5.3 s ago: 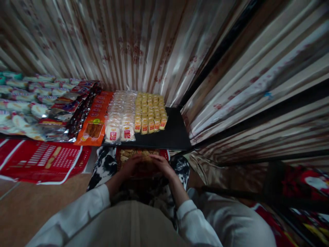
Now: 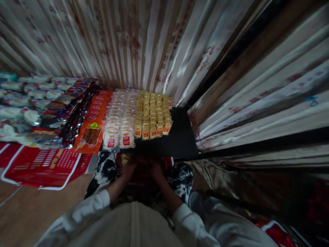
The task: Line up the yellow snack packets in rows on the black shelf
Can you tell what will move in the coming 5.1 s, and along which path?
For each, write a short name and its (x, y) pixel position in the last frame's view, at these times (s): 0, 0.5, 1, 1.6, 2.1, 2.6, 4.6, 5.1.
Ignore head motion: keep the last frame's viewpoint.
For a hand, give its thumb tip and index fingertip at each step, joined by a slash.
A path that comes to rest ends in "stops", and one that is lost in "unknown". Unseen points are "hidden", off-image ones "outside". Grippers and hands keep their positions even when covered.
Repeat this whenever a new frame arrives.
yellow snack packet: hidden (146, 164) (149, 160) (174, 132) (179, 107) (175, 105) (171, 106) (171, 106)
right hand: (150, 167)/(146, 158) (151, 162)/(151, 166) (158, 159)/(156, 160) (177, 134)/(176, 129) (180, 109)/(178, 108) (174, 108)/(173, 105) unknown

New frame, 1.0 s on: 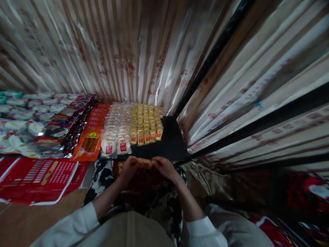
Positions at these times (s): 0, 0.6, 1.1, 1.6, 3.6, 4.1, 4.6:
yellow snack packet: (145, 163) (165, 135) (168, 115) (165, 114) (162, 115) stops
right hand: (152, 161)/(151, 163) (167, 137)/(166, 133) (169, 117)/(168, 117) (165, 117)/(164, 114) unknown

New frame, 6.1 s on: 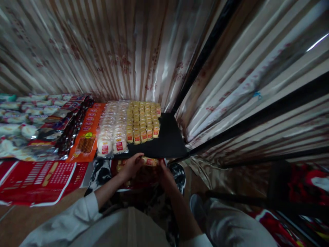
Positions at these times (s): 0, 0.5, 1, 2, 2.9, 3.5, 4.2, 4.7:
yellow snack packet: (151, 162) (159, 150) (170, 115) (162, 113) (160, 113) (160, 113) hidden hidden
yellow snack packet: (156, 132) (156, 132) (156, 132) (156, 132) (160, 135) (165, 118) (161, 117) (160, 117)
left hand: (142, 160)/(144, 156) (152, 157)/(152, 153) (166, 131)/(170, 123) (162, 124)/(163, 116) (159, 149)/(162, 142) (165, 135)/(167, 131) (162, 139)/(163, 135) (159, 143)/(163, 139)
right hand: (161, 160)/(154, 164) (160, 154)/(159, 152) (171, 119)/(171, 114) (162, 115)/(161, 112) (160, 138)/(161, 132) (164, 122)/(168, 121) (161, 117)/(164, 116) (160, 116)/(161, 113)

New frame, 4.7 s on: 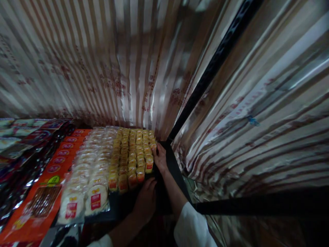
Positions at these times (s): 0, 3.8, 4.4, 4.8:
yellow snack packet: hidden hidden (125, 240) (132, 229)
left hand: (152, 190)/(157, 182) (120, 239)/(125, 228) (115, 244)/(118, 228) (125, 239)/(134, 222)
right hand: (153, 148)/(155, 143) (127, 234)/(118, 225) outside/(129, 231) outside/(132, 230)

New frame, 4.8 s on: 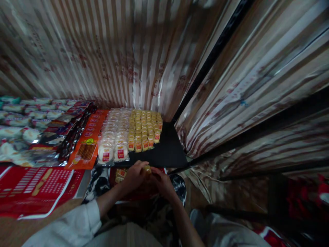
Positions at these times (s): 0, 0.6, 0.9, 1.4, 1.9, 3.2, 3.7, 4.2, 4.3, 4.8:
yellow snack packet: (147, 169) (170, 140) (167, 131) (163, 130) stops
left hand: (144, 171)/(149, 164) (168, 151)/(170, 142) (169, 143)/(167, 137) (165, 142)/(165, 138) (164, 145)/(164, 142) unknown
right hand: (151, 176)/(148, 168) (171, 143)/(171, 140) (169, 133)/(169, 130) (163, 130)/(163, 128) (165, 132)/(165, 130) unknown

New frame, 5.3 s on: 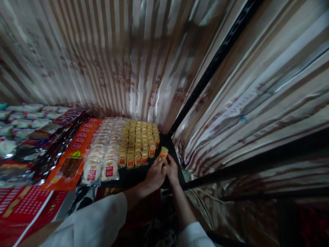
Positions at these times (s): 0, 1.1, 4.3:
yellow snack packet: (163, 154) (158, 147) (157, 148)
left hand: (164, 167)/(165, 160) (162, 162)/(160, 154) (127, 206)/(128, 197)
right hand: (164, 158)/(164, 153) (159, 150)/(160, 146) (129, 197)/(125, 195)

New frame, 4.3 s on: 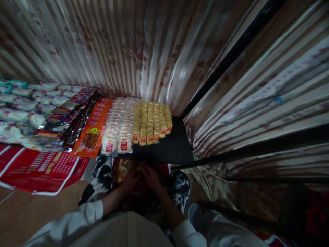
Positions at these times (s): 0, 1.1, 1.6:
yellow snack packet: hidden (157, 159) (170, 149)
left hand: (141, 175)/(141, 168) (152, 163)/(153, 157) (169, 148)/(173, 140)
right hand: (142, 168)/(139, 166) (163, 162)/(163, 158) (173, 152)/(172, 146)

